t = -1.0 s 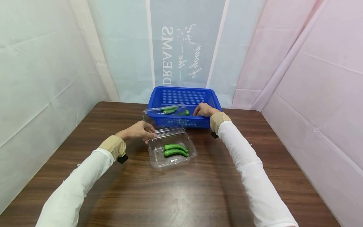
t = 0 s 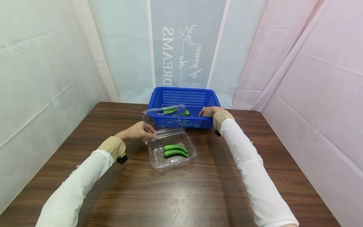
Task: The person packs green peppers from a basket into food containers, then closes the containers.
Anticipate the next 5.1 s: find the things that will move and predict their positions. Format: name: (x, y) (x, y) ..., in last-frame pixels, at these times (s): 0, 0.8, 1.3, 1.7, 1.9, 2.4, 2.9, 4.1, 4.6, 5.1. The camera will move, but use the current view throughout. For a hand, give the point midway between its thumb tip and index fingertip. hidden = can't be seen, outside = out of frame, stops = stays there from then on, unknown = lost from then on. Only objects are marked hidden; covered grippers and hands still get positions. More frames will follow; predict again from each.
green pepper: hidden hidden hidden (196, 115) (198, 113) (201, 107) (200, 103) (179, 124) (171, 139) (170, 144)
right hand: (204, 116) (205, 116) (203, 115) (202, 113) (203, 112) (204, 106) (204, 101) (181, 126) (173, 140) (172, 146)

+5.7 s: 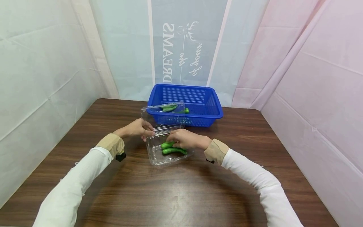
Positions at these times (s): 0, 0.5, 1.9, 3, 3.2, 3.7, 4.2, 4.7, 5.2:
right hand: (172, 146) (173, 148) (190, 115) (189, 109) (188, 109) stops

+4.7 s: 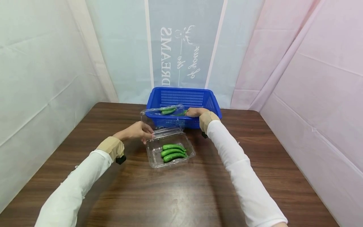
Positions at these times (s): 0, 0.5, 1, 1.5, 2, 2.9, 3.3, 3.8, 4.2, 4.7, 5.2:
slender curved green pepper: hidden hidden hidden (181, 115) (185, 112) (191, 100) (187, 107) (176, 132) (171, 140) (170, 146) (170, 147)
right hand: (188, 114) (187, 114) (188, 114) (188, 114) (192, 110) (198, 102) (194, 110) (183, 132) (179, 141) (177, 146) (176, 147)

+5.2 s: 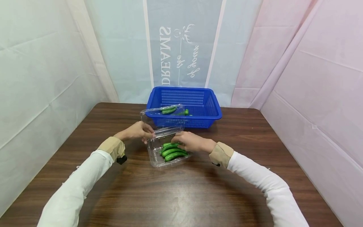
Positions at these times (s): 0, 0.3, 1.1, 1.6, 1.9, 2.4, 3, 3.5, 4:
right hand: (176, 146) (176, 146) (187, 128) (192, 115) (192, 110) (189, 107) (188, 110) (189, 112) (190, 114)

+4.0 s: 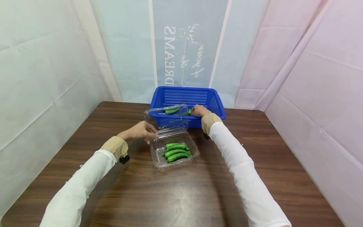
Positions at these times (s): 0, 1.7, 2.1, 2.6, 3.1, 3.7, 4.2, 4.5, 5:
curved green pepper: hidden hidden hidden (191, 114) (195, 108) (198, 110) (189, 123) (184, 132) (178, 141)

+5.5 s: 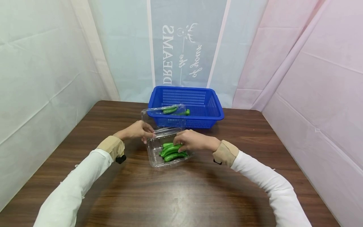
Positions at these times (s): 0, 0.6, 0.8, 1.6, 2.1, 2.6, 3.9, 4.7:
right hand: (179, 151) (179, 153) (179, 153) (182, 138) (192, 119) (192, 106) (186, 111) (186, 112)

